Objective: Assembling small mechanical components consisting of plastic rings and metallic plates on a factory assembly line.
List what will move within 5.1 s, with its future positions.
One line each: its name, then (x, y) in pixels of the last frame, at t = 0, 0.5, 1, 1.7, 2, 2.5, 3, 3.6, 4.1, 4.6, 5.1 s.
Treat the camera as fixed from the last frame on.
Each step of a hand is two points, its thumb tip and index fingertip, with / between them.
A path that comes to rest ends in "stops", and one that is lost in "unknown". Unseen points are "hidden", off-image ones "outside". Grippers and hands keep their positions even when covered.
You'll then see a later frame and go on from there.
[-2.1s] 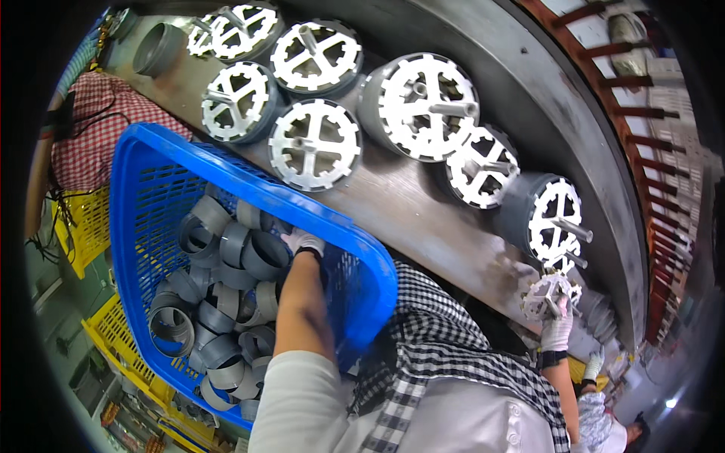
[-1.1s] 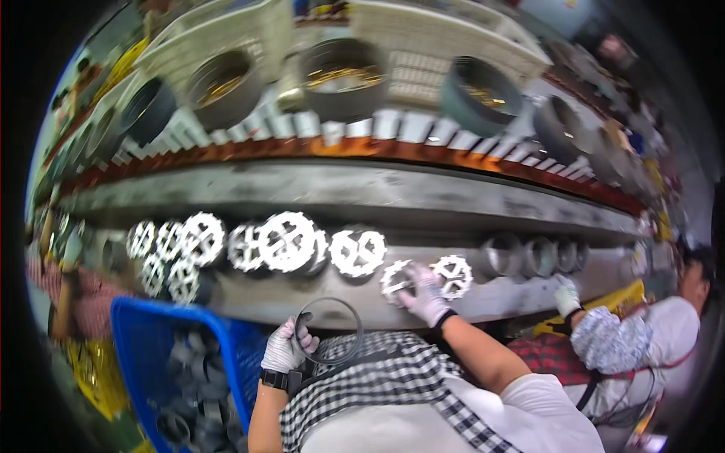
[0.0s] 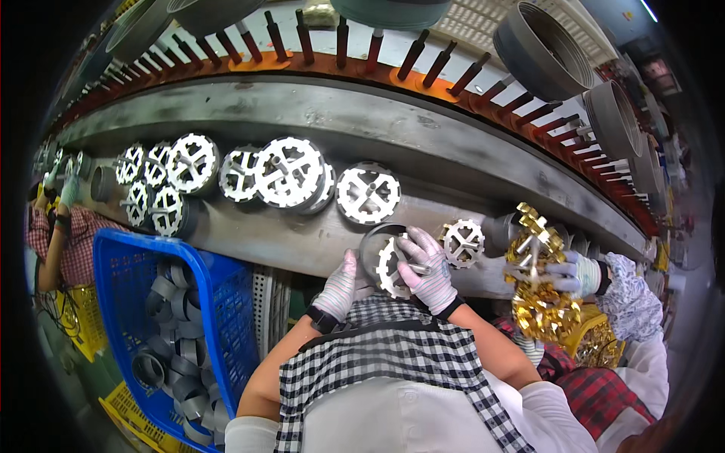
blue-gray plastic ring: (385, 254) (350, 252) (357, 255) (404, 263) (410, 262) (410, 266) (438, 287) hidden (570, 35) hidden hidden
notched metal plate with stem: (397, 267) (347, 252) (349, 258) (406, 261) (411, 260) (413, 264) (439, 284) (718, 220) (574, 38) hidden hidden
notched metal plate with brass clips: hidden hidden hidden (488, 221) (505, 223) (520, 226) stops
left hand: (349, 249)/(364, 253) (377, 265)/(367, 250) (375, 265)/(366, 247) (368, 260)/(363, 241) (357, 260)/(346, 243) (361, 258)/(356, 241) (340, 255)/(338, 242) (261, 272)/(265, 256) (231, 283)/(242, 266) (206, 268)/(219, 254) (206, 244)/(221, 227)
right hand: (402, 265)/(402, 241) (393, 256)/(395, 234) (391, 252)/(393, 232) (462, 245)/(465, 228) (515, 221)/(532, 211) (520, 234)/(543, 226) (391, 265)/(399, 254) (606, 131)/(599, 117) (488, 72)/(489, 63) (319, 129)/(322, 116) (327, 168)/(326, 159)

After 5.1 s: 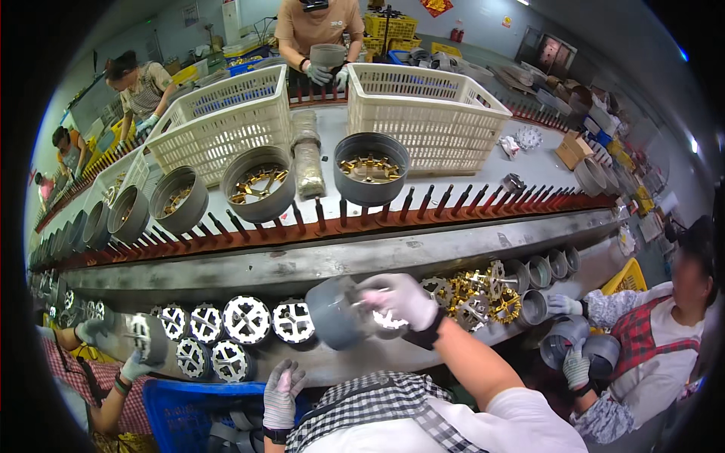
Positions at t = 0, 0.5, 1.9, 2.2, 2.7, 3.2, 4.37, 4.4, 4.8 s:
blue-gray ring with fitted metal plate: (340, 313) (480, 169) (285, 175) (285, 175) (285, 175) (285, 175) hidden hidden hidden
gray ring with fitted metal plate: (347, 322) (347, 322) (347, 322) (343, 318) (317, 209) (258, 180) (182, 203) stops
left hand: (285, 375)/(287, 364) (290, 371)/(293, 361) (253, 399)/(258, 390) (253, 387)/(258, 378) (253, 390)/(258, 380) (249, 395)/(256, 385) (339, 340)/(331, 328) (355, 336)/(343, 323) (390, 313)/(381, 297)
right hand: (367, 294)/(362, 291) (444, 188)/(441, 182) (309, 274)/(307, 265) (344, 315)/(348, 310) (351, 224)/(346, 226) (266, 211)/(262, 205) (471, 324)/(484, 305) (473, 326)/(485, 308) (478, 315)/(476, 310)

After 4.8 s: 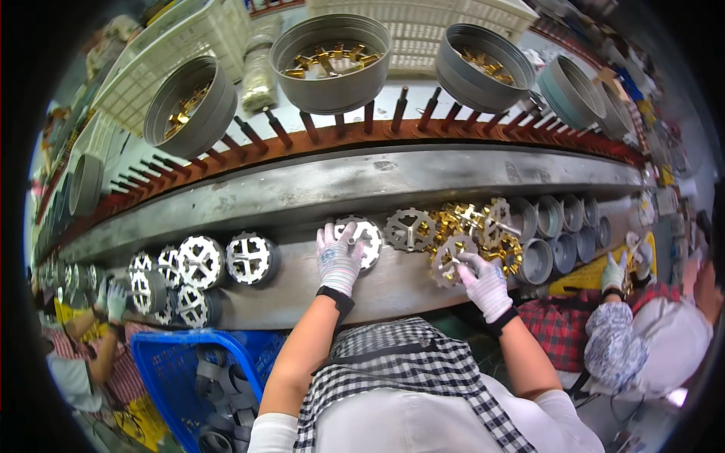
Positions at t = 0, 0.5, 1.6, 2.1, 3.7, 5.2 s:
dark gray ring with fitted metal plate: (356, 243) (304, 250) (302, 256) stops
notched metal plate with stem: (455, 260) (393, 277) (386, 278) (391, 275) (361, 284) (372, 277)
blue-gray plastic ring: hidden hidden hidden (325, 311) (359, 286) (372, 280)
left hand: (358, 248)/(348, 228) (303, 264)/(282, 252) (209, 380)/(207, 379) (317, 345)/(317, 336) (359, 304)/(352, 286) (300, 321)/(296, 310)
right hand: (461, 267)/(461, 259) (398, 283)/(396, 274) (384, 286)/(388, 279) (397, 282)/(402, 271) (369, 289)/(362, 281) (474, 63)/(491, 47)

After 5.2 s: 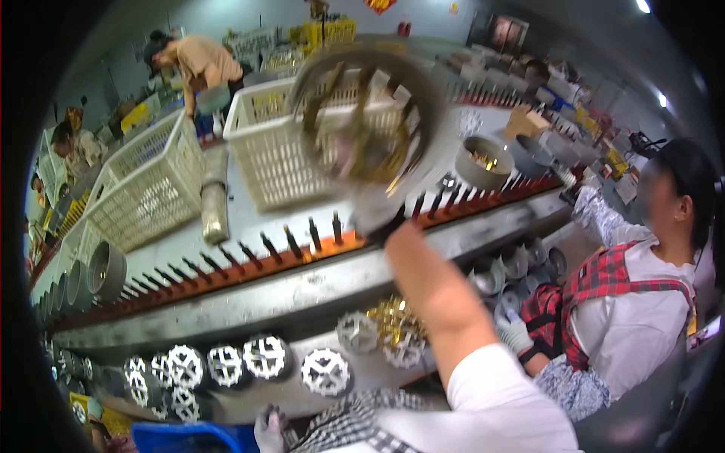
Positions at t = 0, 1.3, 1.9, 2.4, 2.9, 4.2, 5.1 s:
notched metal plate with stem: (325, 371) (325, 371) (324, 375) (175, 336) (120, 274) hidden hidden
blue-gray plastic ring: (325, 374) (325, 374) (311, 382) (140, 333) (119, 270) (59, 300) (59, 300)
gray ring with fitted metal plate: (368, 122) (295, 190) (55, 317) stops
notched metal plate with stem: (358, 332) (358, 332) (358, 332) (358, 332) (358, 332) (358, 332) (337, 370)
left hand: (271, 416)/(269, 409) (253, 423)/(254, 416) (255, 426)/(269, 423) (159, 331)/(177, 319) (132, 279)/(131, 271) (162, 398)/(163, 389) outside
right hand: (327, 177)/(337, 158) (293, 232)/(295, 230) (316, 375)/(324, 368) (190, 362)/(175, 336) (271, 362)/(274, 351) (332, 399)/(337, 387) (338, 374)/(340, 368)

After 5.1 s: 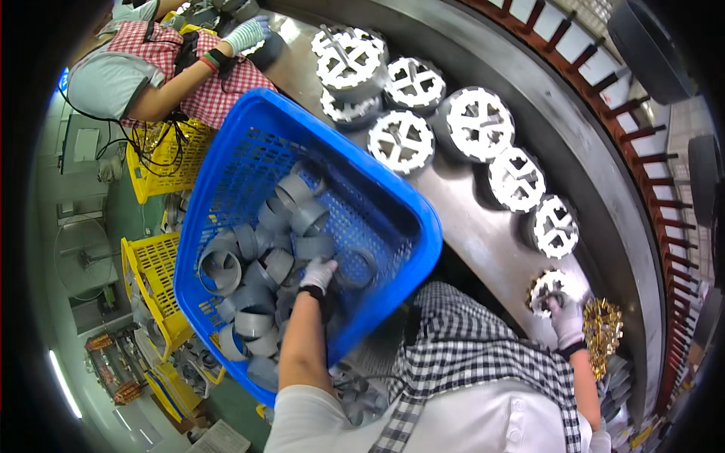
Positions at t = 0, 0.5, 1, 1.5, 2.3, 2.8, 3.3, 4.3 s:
notched metal plate with stem: (548, 292) (547, 297) (537, 286) (575, 306) (544, 293) (542, 294) (587, 285) (595, 257)
gray plastic ring: (353, 272) (357, 263) (304, 230) (523, 285) (537, 289) (544, 290) (544, 290) hidden
gray ring with fitted metal plate: hidden hidden hidden hidden hidden (637, 51) hidden outside
left hand: (322, 269)/(315, 267) (356, 258)/(357, 261) (259, 258)/(262, 262) (515, 274)/(518, 253) (512, 280)/(514, 265) (608, 81)/(596, 59) outside outside
right hand: (549, 300)/(552, 296) (548, 308)/(547, 305) (536, 290)/(537, 284) (568, 316)/(571, 306) (539, 300)/(540, 292) (567, 309)/(571, 302) (590, 295)/(593, 288) (585, 271)/(589, 266)

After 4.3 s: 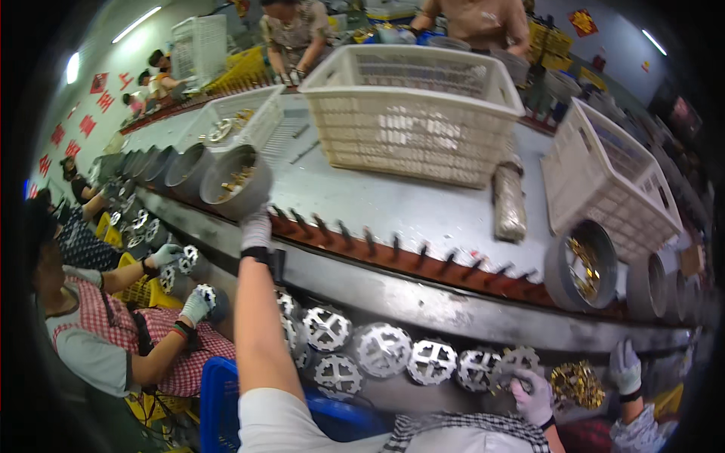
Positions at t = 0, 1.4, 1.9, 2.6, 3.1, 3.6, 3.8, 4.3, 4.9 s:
notched metal plate with stem: (517, 369) (521, 395) (519, 395) (518, 391) (512, 391) (520, 399) (519, 395) (634, 362) (647, 278)
gray plastic ring: hidden (508, 394) (507, 395) (504, 389) (501, 390) (517, 399) (516, 396) (635, 356) (648, 274)
left hand: (258, 205)/(256, 208) (492, 399)/(480, 383) (488, 399)/(476, 384) (483, 396)/(475, 381) (478, 395)/(472, 376) (460, 411)/(454, 400) (450, 418)/(443, 406) (424, 428)/(411, 415) (421, 420)/(416, 410)
right hand: (513, 384)/(517, 375) (507, 399)/(508, 395) (506, 399)/(504, 396) (504, 399)/(505, 393) (498, 400)/(516, 369) (514, 404)/(519, 382) (506, 398)/(507, 385) (611, 369)/(608, 361) (619, 274)/(621, 264)

